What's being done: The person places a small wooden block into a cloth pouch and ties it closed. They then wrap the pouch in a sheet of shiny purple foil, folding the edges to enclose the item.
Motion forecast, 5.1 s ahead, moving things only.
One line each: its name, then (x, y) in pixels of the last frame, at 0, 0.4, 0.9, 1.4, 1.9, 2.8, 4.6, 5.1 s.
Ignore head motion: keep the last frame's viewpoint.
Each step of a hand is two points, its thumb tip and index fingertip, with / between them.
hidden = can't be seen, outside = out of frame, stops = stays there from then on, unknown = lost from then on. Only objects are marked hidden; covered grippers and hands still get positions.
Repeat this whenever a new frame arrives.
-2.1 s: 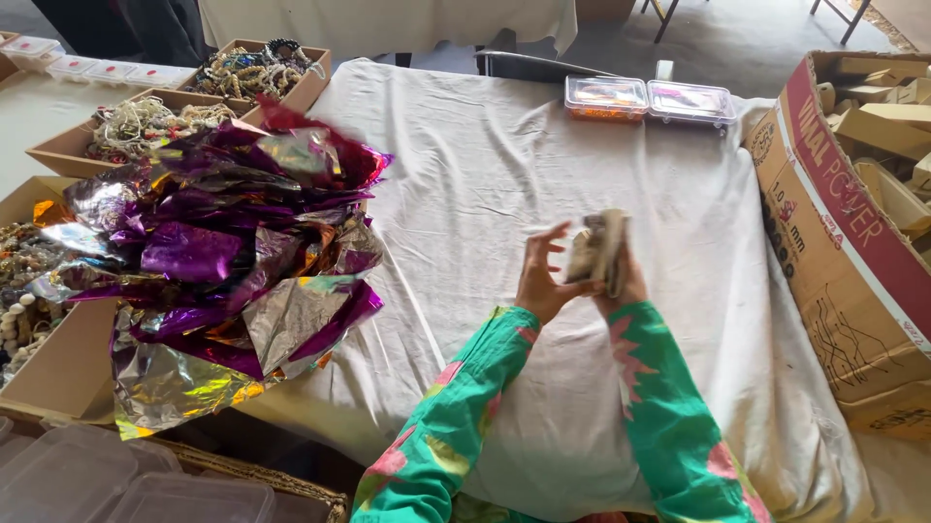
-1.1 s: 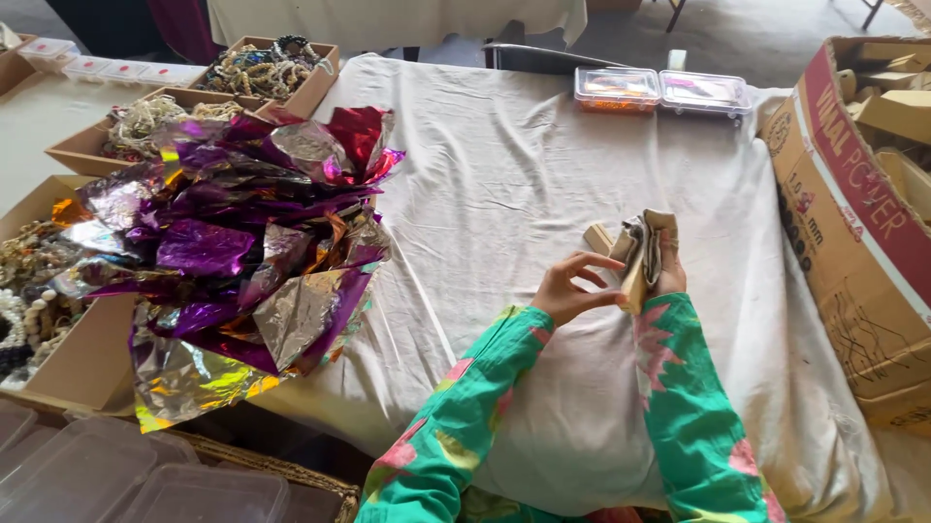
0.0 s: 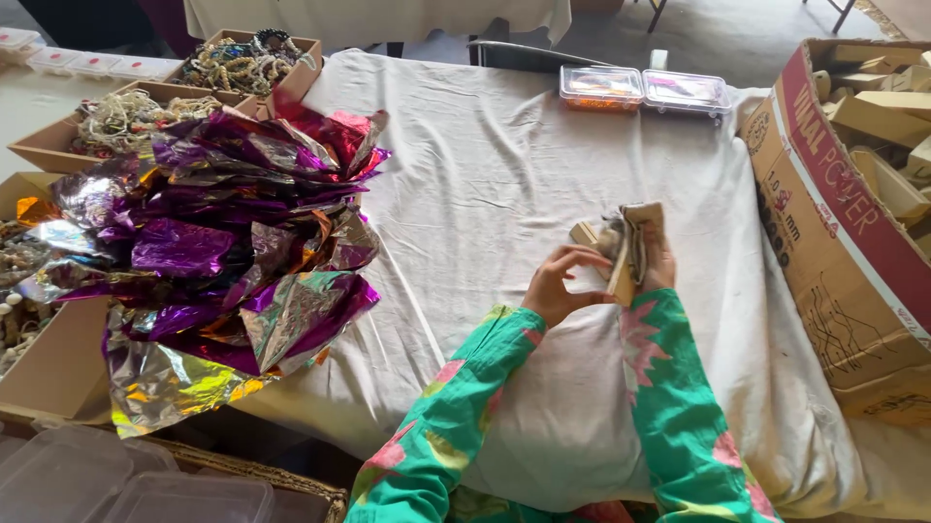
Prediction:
beige cloth pouch: (634, 244) (578, 253) (631, 245) (578, 256) (620, 246) (584, 273) (562, 256) (563, 250)
small wooden block: (621, 273) (554, 219) (616, 274) (549, 224) (607, 280) hidden hidden hidden
left hand: (612, 298)/(607, 272) (574, 266)/(521, 202) (604, 293)/(599, 270) (572, 270)/(526, 205) (598, 293)/(592, 261) (521, 241)/(504, 223) unknown
right hand: (653, 226)/(642, 220) (582, 240)/(578, 232) (650, 228)/(641, 225) (583, 246)/(581, 233) (633, 230)/(628, 225) unknown

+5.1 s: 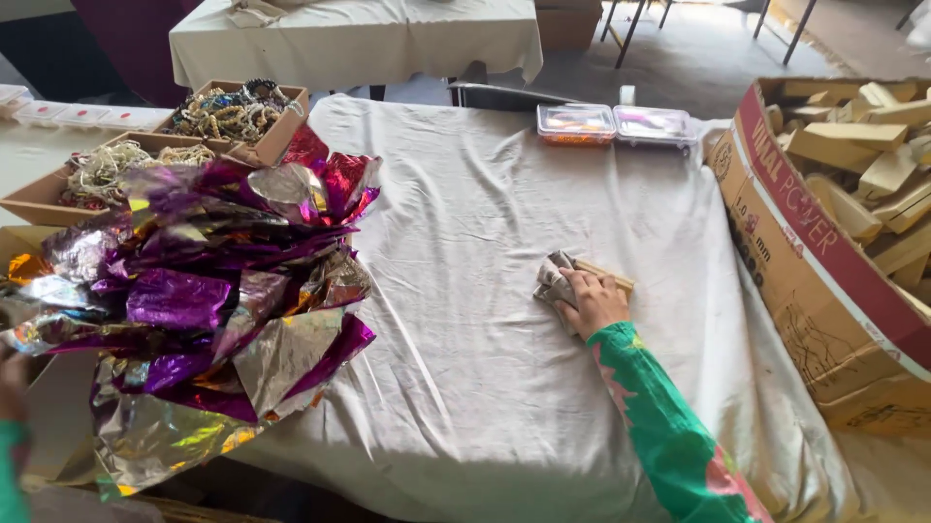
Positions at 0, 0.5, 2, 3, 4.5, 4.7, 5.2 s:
beige cloth pouch: (559, 282) (556, 283) (615, 258) (583, 284) (625, 263) (589, 276) (575, 288)
small wooden block: hidden hidden (612, 304) (562, 281) (611, 308) (591, 295) (547, 266)
right hand: (558, 304)/(564, 268) (554, 300)/(560, 268) (634, 256)/(634, 238) (597, 266)/(589, 272) (641, 262)/(625, 254) (614, 267)/(590, 260) (588, 282)/(582, 268)

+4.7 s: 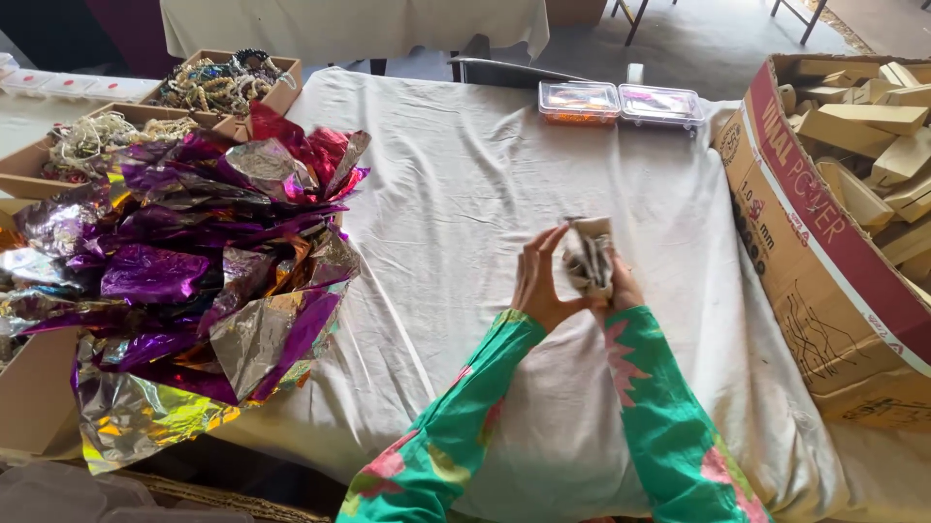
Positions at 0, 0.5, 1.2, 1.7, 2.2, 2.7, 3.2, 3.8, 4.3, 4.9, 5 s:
beige cloth pouch: (589, 256) (574, 268) (569, 256) (604, 248) (614, 243) (562, 257) (588, 257) (557, 255) (627, 241) (559, 263) (561, 261)
small wooden block: (590, 275) (546, 245) (575, 215) (569, 248) (611, 292) (552, 222) (559, 256) (554, 220) (611, 281) (535, 229) (536, 237)
left hand: (598, 304)/(560, 224) (567, 284)/(542, 221) (569, 280)/(553, 233) (558, 266)/(541, 236) (594, 305)/(592, 279) (574, 276)/(538, 225) (567, 276)/(560, 238) (565, 277)/(520, 215) (582, 284)/(583, 255) (559, 269)/(524, 210) (559, 270)/(526, 212)
right hand: (615, 246)/(590, 239) (588, 261)/(582, 248) (593, 252)/(587, 233) (622, 245)/(616, 239) (633, 242)/(629, 238) (582, 251)/(575, 239) (598, 252)/(596, 247) (579, 256)/(575, 241) (639, 239)/(635, 235) (577, 258)/(573, 246) (580, 257)/(575, 248)

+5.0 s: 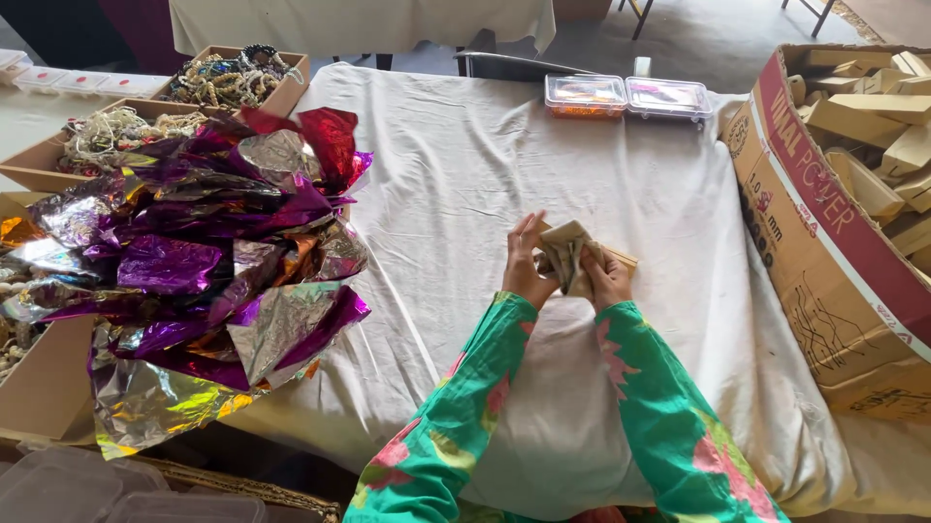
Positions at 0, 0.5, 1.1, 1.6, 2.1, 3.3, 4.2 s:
beige cloth pouch: (567, 257) (590, 246) (594, 263) (632, 237) (572, 255) (614, 243) (568, 257)
small wooden block: (543, 232) (513, 255) hidden hidden (497, 268) stops
small wooden block: (620, 261) (620, 261) (620, 261) (562, 284) hidden (581, 260) (550, 224)
left hand: (566, 266)/(533, 208) (512, 223)/(491, 223) (552, 265)/(545, 239) (564, 296)/(560, 264) (561, 268)/(551, 261) (560, 263)/(565, 245) (552, 261)/(537, 205)
right hand: (587, 252)/(582, 244) (597, 247)/(606, 231) (595, 259)/(602, 241) (655, 238)/(641, 228) (594, 247)/(598, 227) (626, 236)/(618, 234) (584, 246)/(575, 237)

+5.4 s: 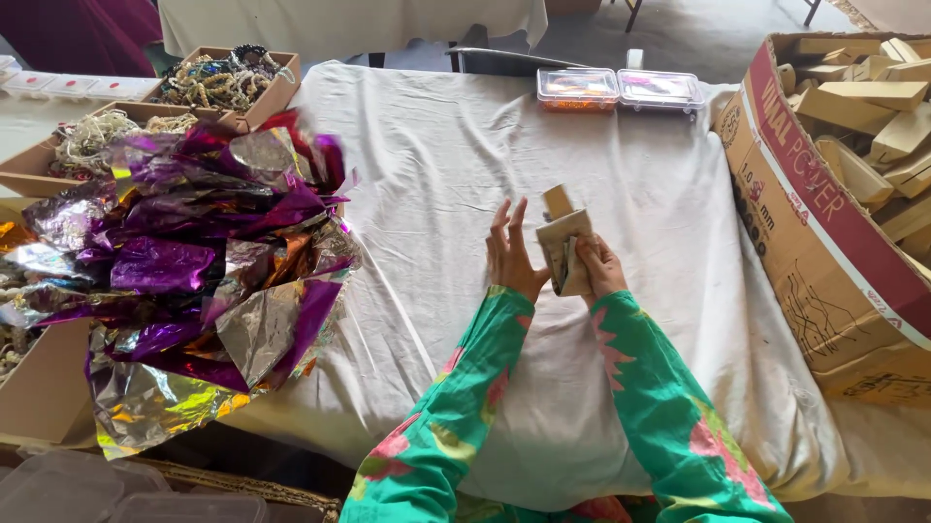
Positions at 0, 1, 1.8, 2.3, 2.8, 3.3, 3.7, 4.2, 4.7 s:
beige cloth pouch: (566, 251) (572, 256) (567, 253) (583, 251) (585, 252) (582, 253) (598, 248) (563, 255) (655, 253)
small wooden block: (557, 203) (550, 217) (563, 209) (556, 243) (552, 243) (548, 242) (585, 279) (531, 225) (525, 236)
left hand: (559, 259)/(524, 200) (565, 260)/(525, 199) (572, 274)/(545, 229) (553, 246)/(548, 225) (591, 294)/(556, 217) (560, 267)/(541, 219) (585, 288)/(560, 220) (549, 268)/(532, 219) (532, 245)/(496, 212)
right hand: (583, 241)/(578, 230) (586, 245)/(581, 237) (587, 246)/(579, 233) (604, 242)/(600, 241) (609, 243)/(589, 238) (596, 250)/(591, 244) (617, 239)/(597, 235) (574, 250)/(568, 246) (643, 242)/(688, 220)

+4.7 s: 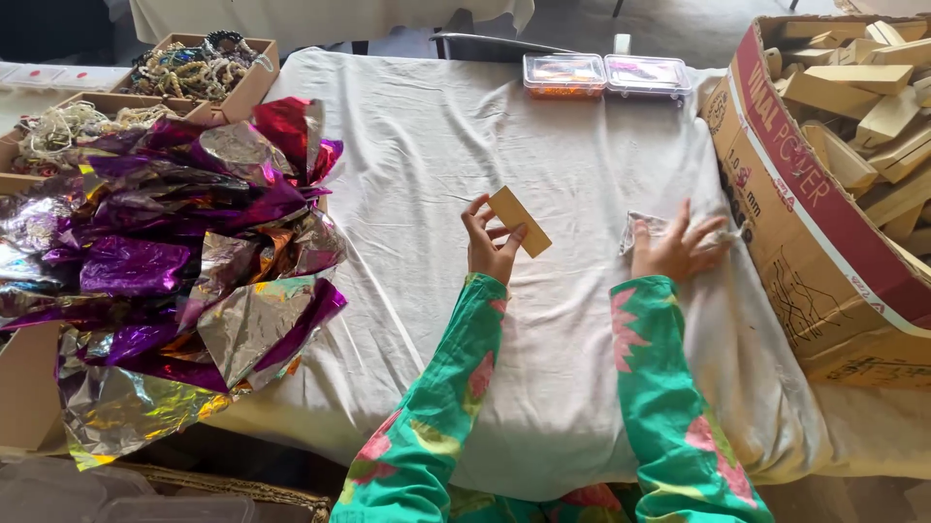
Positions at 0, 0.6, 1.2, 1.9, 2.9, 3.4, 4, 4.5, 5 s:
beige cloth pouch: (647, 237) (684, 243) stops
small wooden block: hidden hidden (535, 273) (532, 240) (555, 249) (548, 252) stops
small wooden block: (519, 221) (557, 233) (567, 238) (544, 245) (566, 239) (546, 242) stops
left hand: (527, 230)/(491, 197) (533, 246)/(500, 199) (529, 254)/(528, 234) (535, 235)/(520, 213) (562, 266)/(536, 222) (528, 257)/(519, 212) (513, 262)/(516, 231) stops
right hand: (635, 226)/(679, 204) (570, 234)/(563, 224) (570, 239)/(579, 230) (554, 245)/(552, 236) (569, 241)/(569, 221) (570, 255)/(573, 227) (565, 265)/(565, 234) stops

